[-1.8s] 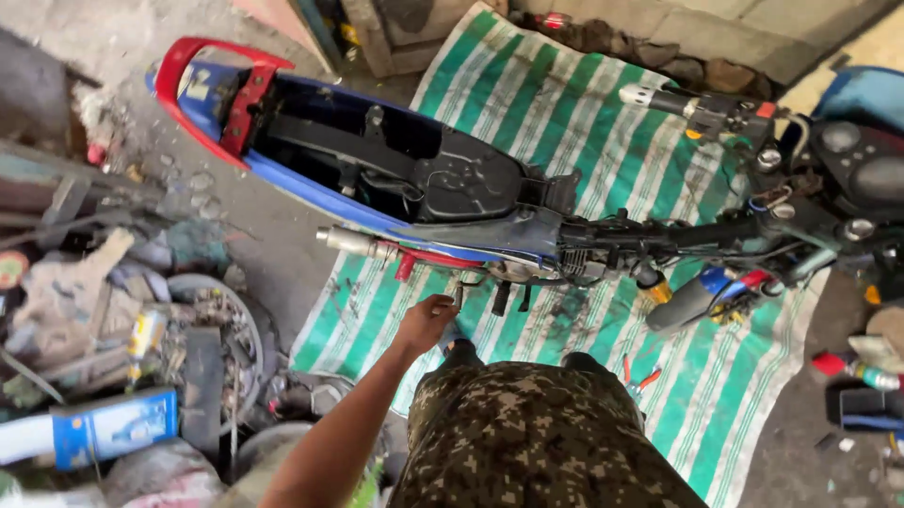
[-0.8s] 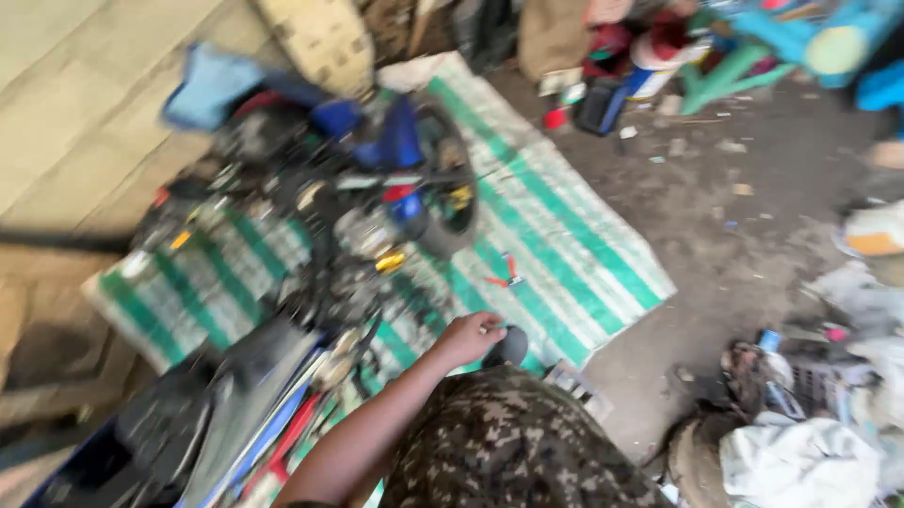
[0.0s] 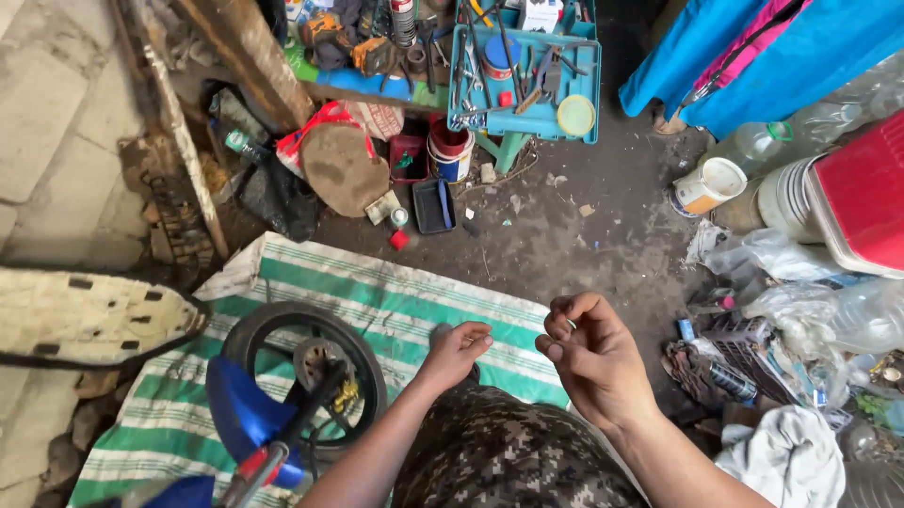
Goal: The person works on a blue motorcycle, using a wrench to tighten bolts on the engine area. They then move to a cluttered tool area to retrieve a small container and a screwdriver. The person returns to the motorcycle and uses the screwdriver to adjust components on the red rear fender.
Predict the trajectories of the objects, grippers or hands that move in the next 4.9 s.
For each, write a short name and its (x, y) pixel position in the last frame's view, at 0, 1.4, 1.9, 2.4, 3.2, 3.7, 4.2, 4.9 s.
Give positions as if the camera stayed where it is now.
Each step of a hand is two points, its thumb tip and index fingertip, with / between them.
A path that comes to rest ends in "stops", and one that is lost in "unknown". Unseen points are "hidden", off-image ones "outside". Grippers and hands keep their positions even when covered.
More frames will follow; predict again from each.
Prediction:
left hand: (491, 338)/(492, 329) (480, 117)/(475, 130) (476, 125)/(475, 137) (475, 118)/(473, 130) (465, 153)/(473, 157) (463, 147)/(471, 149) (465, 151)/(472, 154) (463, 152)/(469, 156)
right hand: (553, 356)/(575, 325) (489, 126)/(487, 125) (490, 107)/(488, 113) (501, 112)/(504, 111) (503, 111)/(489, 111) (516, 123)/(515, 127) (491, 128)/(489, 127) (474, 129)/(472, 127)

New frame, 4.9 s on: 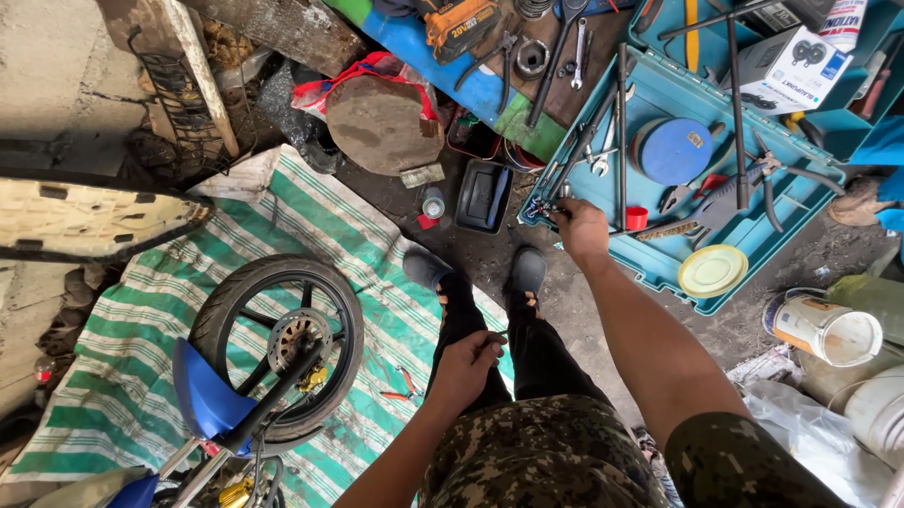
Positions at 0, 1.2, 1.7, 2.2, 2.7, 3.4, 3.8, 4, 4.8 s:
L-shaped hex key: hidden (535, 300) (524, 344) (497, 332) (487, 326) (472, 332) (472, 338) (482, 325) (514, 339)
handful of small bolts: (541, 212) (541, 212) (541, 212) (541, 212) (541, 212) (542, 210) (578, 243) (607, 258) (549, 292)
left hand: (495, 343)/(503, 340) (548, 307)/(547, 290) (548, 340)/(547, 324) (522, 331)/(524, 331) (503, 334)/(506, 327) (486, 338)/(494, 331) (483, 334)/(492, 325) (495, 333)/(504, 325) (499, 286)/(521, 289)
right hand: (556, 213)/(556, 204) (566, 296)/(555, 284) (560, 329)/(549, 319) (573, 235)/(573, 226) (576, 203)/(580, 197) (541, 209)/(551, 211) (574, 226)/(577, 223) (607, 248)/(608, 239) (602, 252)/(530, 269)

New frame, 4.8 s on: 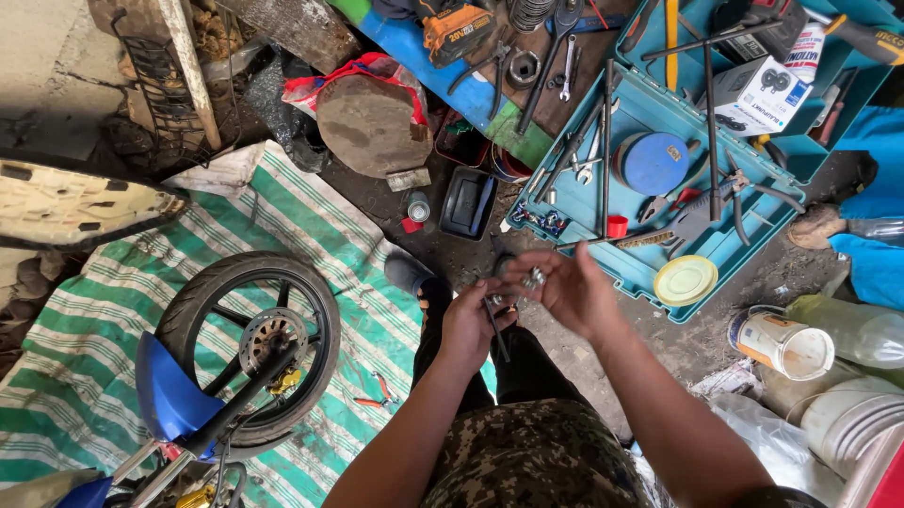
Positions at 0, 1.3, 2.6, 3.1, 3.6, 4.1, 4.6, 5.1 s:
L-shaped hex key: (496, 330) (480, 349) (493, 347) (484, 328) (496, 329) (513, 348) (466, 380) outside
round yellow plastic lid: (685, 279) (685, 279) (685, 279) (685, 279) (685, 279) (658, 268) (552, 329) outside
handful of small bolts: (533, 281) (475, 325) (484, 325) (476, 314) (490, 314) (507, 326) (468, 396) hidden
left hand: (483, 278)/(504, 282) (473, 302)/(489, 304) (480, 304)/(501, 302) (462, 289)/(496, 288) (477, 292)/(510, 288) (503, 306)/(521, 299) (473, 375)/(477, 351) outside
right hand: (584, 244)/(515, 260) (538, 214)/(537, 209) (562, 225)/(558, 220) (513, 217)/(517, 217) (603, 257)/(599, 250) (664, 263)/(687, 253) (574, 332)/(578, 336) outside

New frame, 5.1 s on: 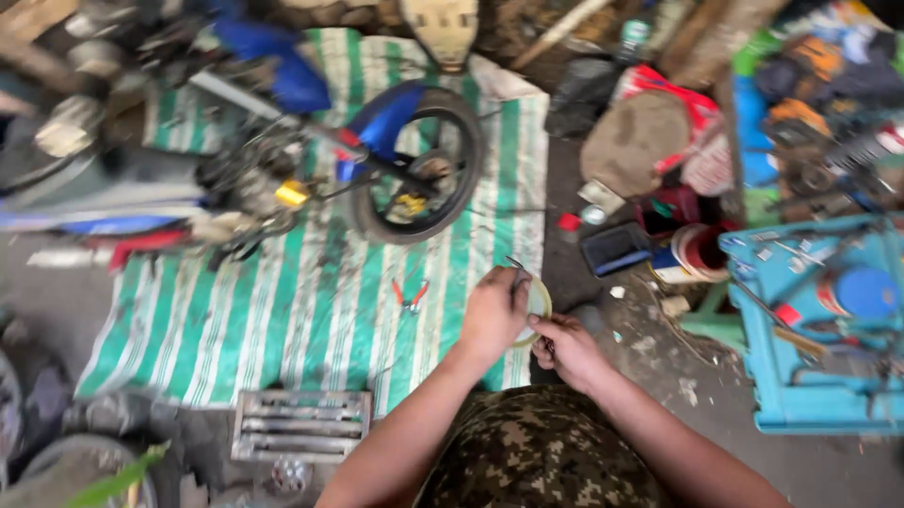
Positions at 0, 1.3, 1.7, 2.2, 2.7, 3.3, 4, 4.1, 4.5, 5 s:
L-shaped hex key: (517, 277) (154, 332) outside outside outside outside hidden hidden hidden (31, 171)
round yellow plastic lid: (531, 308) (221, 288) (111, 267) (39, 171) (62, 169) (30, 156) stops
handful of small bolts: hidden (143, 318) outside hidden hidden hidden (39, 161) (43, 161) (39, 154) (40, 152)
left hand: (527, 285)/(529, 282) (127, 296)/(138, 294) outside outside outside outside (38, 163)/(44, 155) (41, 166)/(46, 155) (32, 167)/(38, 150) (20, 159)/(22, 151)
right hand: (529, 318)/(531, 330) (247, 272)/(259, 273) (137, 259)/(149, 265) (64, 177)/(69, 184) (87, 171)/(89, 189) (41, 177)/(51, 176) (38, 165)/(47, 150) (33, 161)/(46, 146) (25, 153)/(50, 149) (37, 154)/(60, 156)

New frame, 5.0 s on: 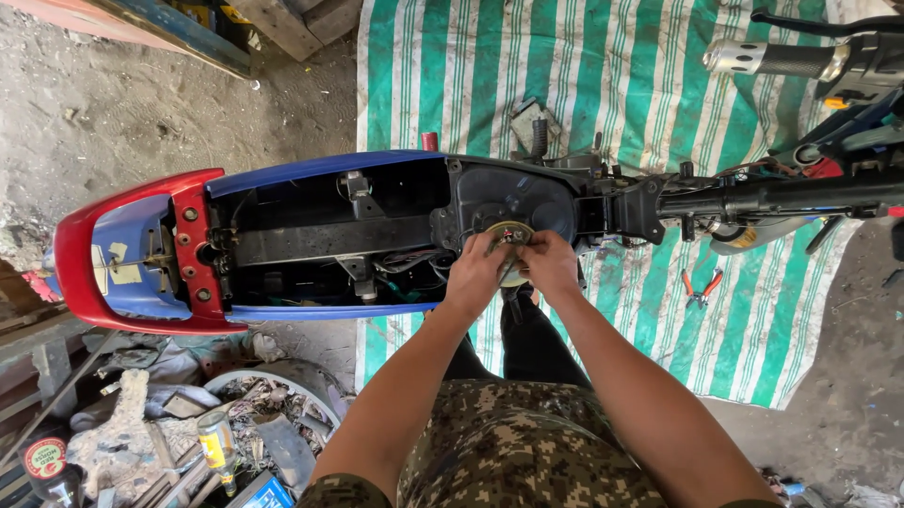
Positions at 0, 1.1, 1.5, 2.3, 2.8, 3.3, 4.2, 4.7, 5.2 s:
L-shaped hex key: (506, 268) (571, 305) (529, 299) (474, 384) (456, 404) (338, 369) (215, 272) (295, 272) (308, 258)
bolt with red washer: hidden hidden (501, 287) (424, 369) (390, 390) (293, 358) (175, 274) (249, 273) (263, 265)
left hand: (504, 259)/(509, 249) (517, 267)/(511, 266) (499, 290)/(506, 283) (409, 364)/(429, 361) (377, 377)/(398, 371) (291, 345)/(307, 332) (152, 304)/(178, 295) (35, 242)/(52, 238) (118, 295)/(71, 294)
right hand: (520, 247)/(529, 239) (561, 266)/(553, 266) (526, 303)/(523, 292) (512, 382)/(495, 378) (474, 410)/(465, 404) (294, 379)/(287, 363) (193, 273)/(191, 275) (269, 273)/(263, 274) (280, 262)/(276, 264)

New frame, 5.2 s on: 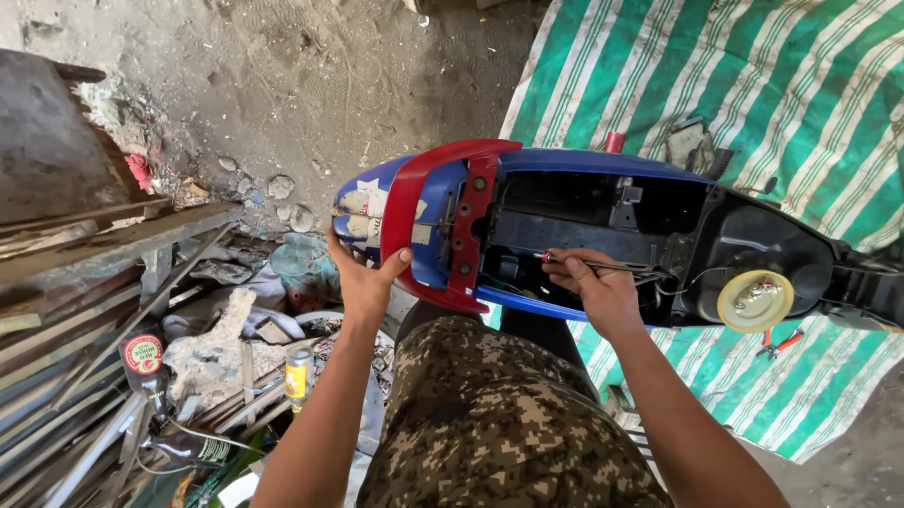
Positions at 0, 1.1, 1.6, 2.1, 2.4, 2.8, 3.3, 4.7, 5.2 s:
L-shaped hex key: (610, 267) (608, 238) (597, 229) (604, 228) (581, 219) (585, 194) (549, 182) (545, 203) (515, 206)
bolt with red washer: (545, 257) (543, 246) (531, 243) (537, 243) (516, 235) (516, 209) (489, 198) (487, 207) (468, 207)
left hand: (408, 253)/(322, 230) (409, 275)/(371, 255) (412, 272)/(376, 260) (413, 273)/(380, 263) (409, 273)/(376, 257) (379, 250)/(379, 231) (357, 244)/(381, 206) (359, 233)/(383, 229) (364, 229)/(387, 234)
right hand: (572, 261)/(559, 259) (570, 241)/(559, 244) (559, 237)/(548, 239) (564, 236)/(554, 239) (542, 228)/(533, 231) (541, 203)/(532, 206) (511, 197)/(500, 196) (507, 207)/(497, 209) (481, 207)/(474, 206)

